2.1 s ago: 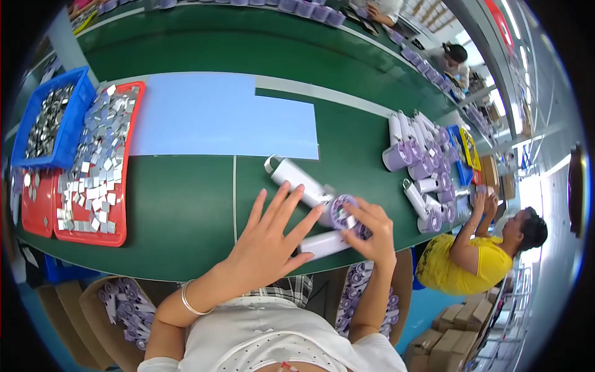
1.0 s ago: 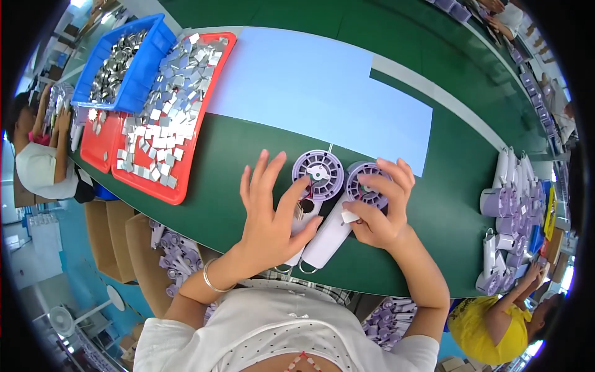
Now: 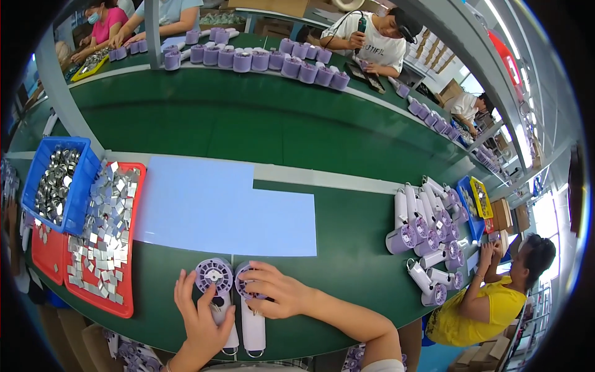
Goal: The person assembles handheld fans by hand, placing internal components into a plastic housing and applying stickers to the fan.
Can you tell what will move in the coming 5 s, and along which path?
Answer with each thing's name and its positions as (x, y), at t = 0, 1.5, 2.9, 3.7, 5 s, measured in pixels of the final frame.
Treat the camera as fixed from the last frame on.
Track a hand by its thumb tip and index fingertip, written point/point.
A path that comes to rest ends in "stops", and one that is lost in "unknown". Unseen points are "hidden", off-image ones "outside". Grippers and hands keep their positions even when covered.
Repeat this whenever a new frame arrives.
purple handheld fan: (253, 305) (269, 299) (262, 308) stops
left hand: (228, 310)/(211, 287) (238, 311)/(221, 287) (236, 315)/(222, 292) (234, 313)/(218, 289) (234, 314)/(216, 291)
right hand: (250, 303)/(251, 300) (276, 302)/(270, 293) (262, 304)/(266, 295) stops

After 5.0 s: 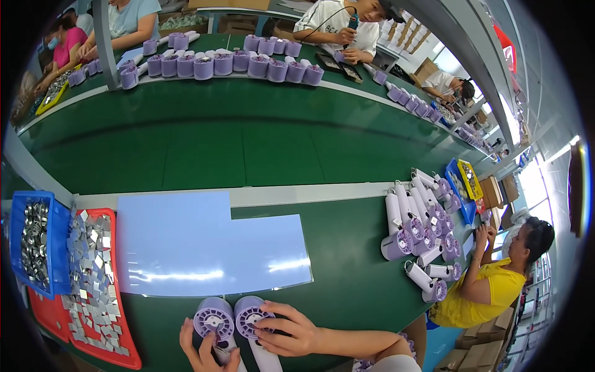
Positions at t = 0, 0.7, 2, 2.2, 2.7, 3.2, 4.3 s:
purple handheld fan: (260, 341) (259, 341) (262, 336) (267, 335) (273, 333) (264, 332) (252, 336)
left hand: (235, 349)/(212, 333) (235, 349)/(215, 333) (242, 352)/(221, 335) (247, 349)/(231, 333) (247, 347)/(228, 332) (247, 339)/(229, 328) (31, 249)/(25, 242)
right hand: (261, 338)/(260, 331) (261, 341)/(259, 332) (266, 339)/(264, 333) (271, 334)/(270, 330) (275, 332)/(275, 329) (271, 325)/(271, 324) (259, 331)/(254, 323)

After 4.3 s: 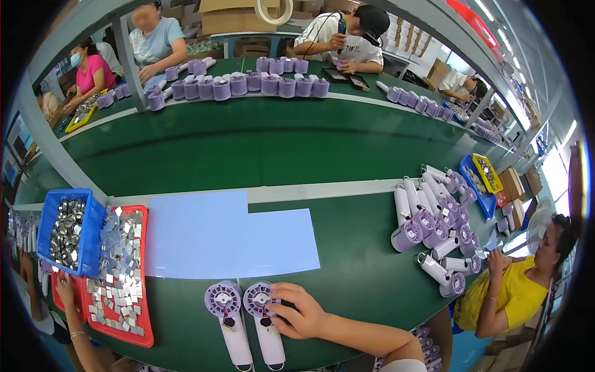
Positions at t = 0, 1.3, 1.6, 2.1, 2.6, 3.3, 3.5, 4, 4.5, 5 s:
purple handheld fan: (266, 319) (266, 320) (266, 320) (269, 312) (274, 307) (274, 307) (274, 307) (288, 307) (278, 311) (270, 315)
toothed silver metal disc: hidden hidden hidden hidden (227, 258) (258, 229) (274, 264) (269, 293) (266, 295) (260, 296)
left hand: (61, 249)/(55, 243) (54, 257)/(54, 256) (51, 276)/(52, 275) (104, 273)/(101, 246) (218, 259)/(216, 218) (232, 269)/(226, 246) (260, 330)/(265, 313) (274, 340)/(272, 330) (272, 336)/(274, 312) (275, 339)/(265, 313)
right hand: (274, 315)/(268, 304) (275, 322)/(271, 302) (279, 323)/(280, 299) (273, 309)/(263, 267) (237, 248)/(229, 231) (270, 239)/(265, 214) (285, 267)/(278, 242) (277, 287)/(266, 284) (272, 291)/(265, 286) (265, 297)/(257, 293)

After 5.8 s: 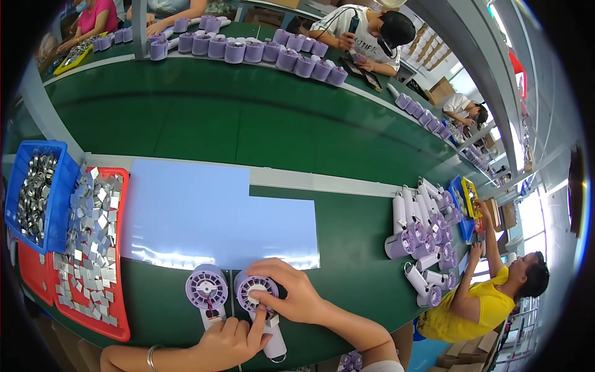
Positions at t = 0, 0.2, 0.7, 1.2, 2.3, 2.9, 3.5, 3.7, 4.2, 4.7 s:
purple handheld fan: (262, 314) (263, 313) (260, 313) (248, 318) stops
toothed silver metal disc: hidden hidden (242, 367) (217, 254) (251, 259) (229, 276) (228, 282) stops
left hand: (265, 333)/(257, 308) (264, 335)/(257, 309) (251, 356)/(272, 347) (200, 269)/(196, 236) (208, 299)/(204, 288) (216, 314)/(218, 303) stops
right hand: (253, 294)/(250, 272) (253, 295)/(250, 273) (254, 295)/(250, 267) (236, 259)/(226, 227) (247, 256)/(241, 246) (232, 277)/(226, 267) (236, 286)/(231, 279) (230, 289)/(223, 277) stops

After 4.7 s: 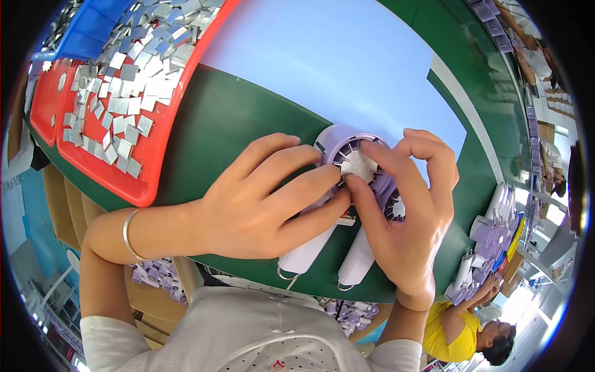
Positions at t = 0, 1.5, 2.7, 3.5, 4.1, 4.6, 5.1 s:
purple handheld fan: (330, 200) (349, 211) (333, 213) (331, 209) (338, 209) stops
purple handheld fan: (368, 242) (368, 242) (387, 214) (380, 215) (386, 216) stops
toothed silver metal disc: (398, 207) (398, 207) (412, 190) stops
toothed silver metal disc: (359, 166) (359, 181) stops
large blue sticker sheet: (339, 65) (339, 65) (339, 65) (339, 65) (348, 71) (343, 73) (359, 83)
small blue square sticker: hidden hidden hidden hidden (432, 60) (428, 54) (474, 109)
left hand: (311, 201)/(340, 193) (331, 250)/(373, 241) (337, 275)/(368, 254) stops
right hand: (364, 182)/(371, 154) (413, 195)/(440, 159) (397, 202)/(413, 188) (458, 106)/(462, 94) (432, 60)/(436, 57) (437, 55)/(436, 57) (481, 118)/(480, 115)

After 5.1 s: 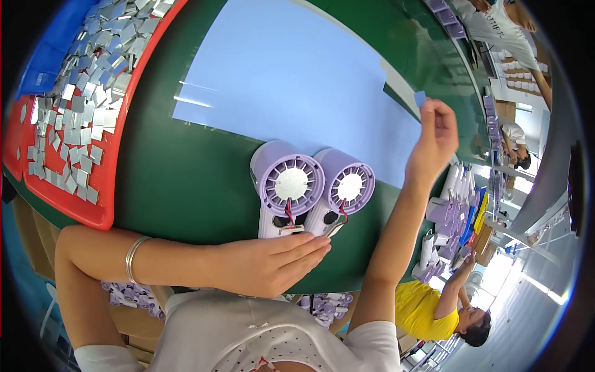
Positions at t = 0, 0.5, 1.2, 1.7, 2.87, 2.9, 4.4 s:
purple handheld fan: (284, 209) (282, 213) (281, 215) (280, 217) (285, 211) (286, 213) (302, 211)
small blue square sticker: (420, 99) (360, 197) (353, 191) (354, 192) (350, 190) (350, 190) hidden
right hand: (426, 107)/(426, 105) (362, 199)/(380, 185) (358, 190)/(372, 183) (358, 192)/(371, 187) (392, 100)/(401, 89) (390, 92)/(401, 81) (353, 179)/(365, 165)

